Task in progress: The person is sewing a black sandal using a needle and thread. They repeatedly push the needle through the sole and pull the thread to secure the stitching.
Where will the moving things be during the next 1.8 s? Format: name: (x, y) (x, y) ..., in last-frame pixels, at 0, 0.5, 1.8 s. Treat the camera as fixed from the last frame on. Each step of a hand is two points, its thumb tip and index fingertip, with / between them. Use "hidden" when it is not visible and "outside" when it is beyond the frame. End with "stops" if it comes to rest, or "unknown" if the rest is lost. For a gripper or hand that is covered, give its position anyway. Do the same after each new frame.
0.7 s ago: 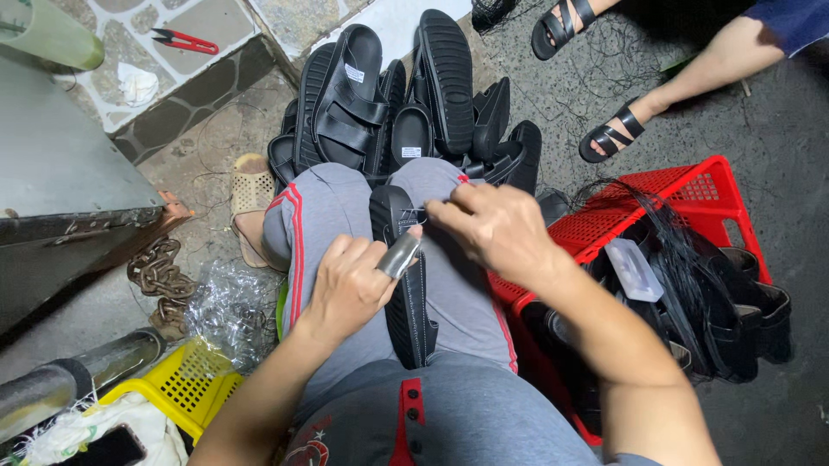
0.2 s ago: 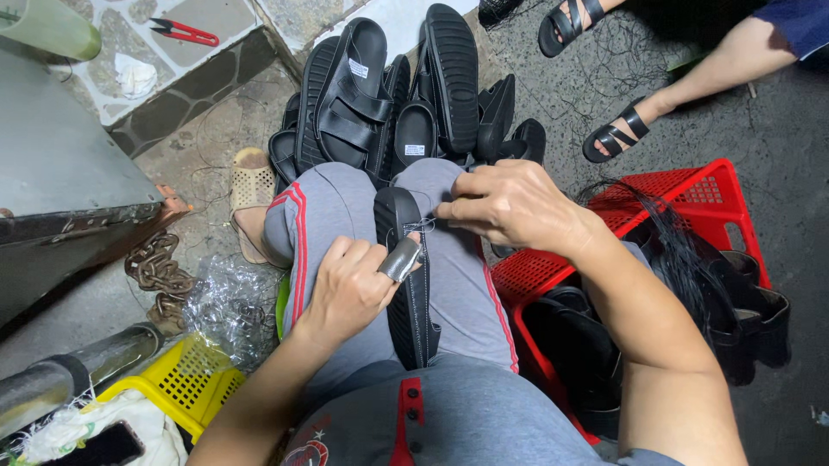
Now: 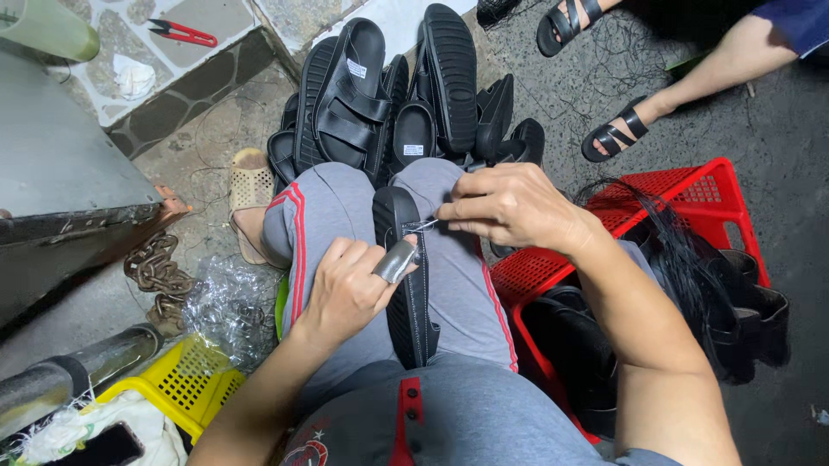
sewing needle (hooked awl): (433, 223) (518, 269) (455, 226)
thin sewing thread: (417, 229) (433, 246) (382, 120)
left hand: (412, 271)/(390, 273) (373, 264)/(365, 268) (320, 62)/(338, 97)
right hand: (445, 224)/(439, 220) (529, 269)/(516, 262) (442, 233)/(443, 227)

